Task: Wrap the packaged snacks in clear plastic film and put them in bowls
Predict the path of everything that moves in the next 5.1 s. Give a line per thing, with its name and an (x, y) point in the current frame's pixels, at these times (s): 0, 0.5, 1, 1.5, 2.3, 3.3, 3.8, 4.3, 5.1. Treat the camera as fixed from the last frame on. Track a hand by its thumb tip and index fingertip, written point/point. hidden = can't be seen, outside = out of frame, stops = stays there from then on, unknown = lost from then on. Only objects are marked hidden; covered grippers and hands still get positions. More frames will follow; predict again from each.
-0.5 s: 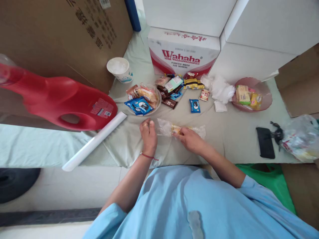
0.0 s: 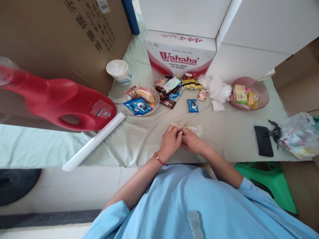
yellow snack packet in clear film: (183, 129) (180, 129) (173, 125) (180, 129) (257, 82) (251, 84) stops
clear plastic bowl: (146, 101) (146, 101) (146, 101) (146, 101) (146, 101) (145, 100) (182, 96) (175, 84) (238, 126)
bunch of assorted snack packets: (140, 100) (140, 100) (140, 100) (140, 100) (140, 100) (140, 98) (178, 93) stops
left hand: (178, 132)/(181, 132) (180, 141)/(182, 130) (171, 146)/(176, 139) (174, 134)/(173, 129) (171, 142)/(167, 144) (152, 115)/(150, 111) (171, 99)/(172, 99) (163, 89)/(164, 91) (180, 125)/(182, 127)
right hand: (178, 142)/(174, 141) (195, 130)/(197, 132) (172, 128)/(172, 125) (184, 124)/(181, 124) (262, 78)/(261, 79) (253, 96)/(247, 94) (252, 134)/(248, 132) (242, 131)/(239, 130) (240, 144)/(237, 145)

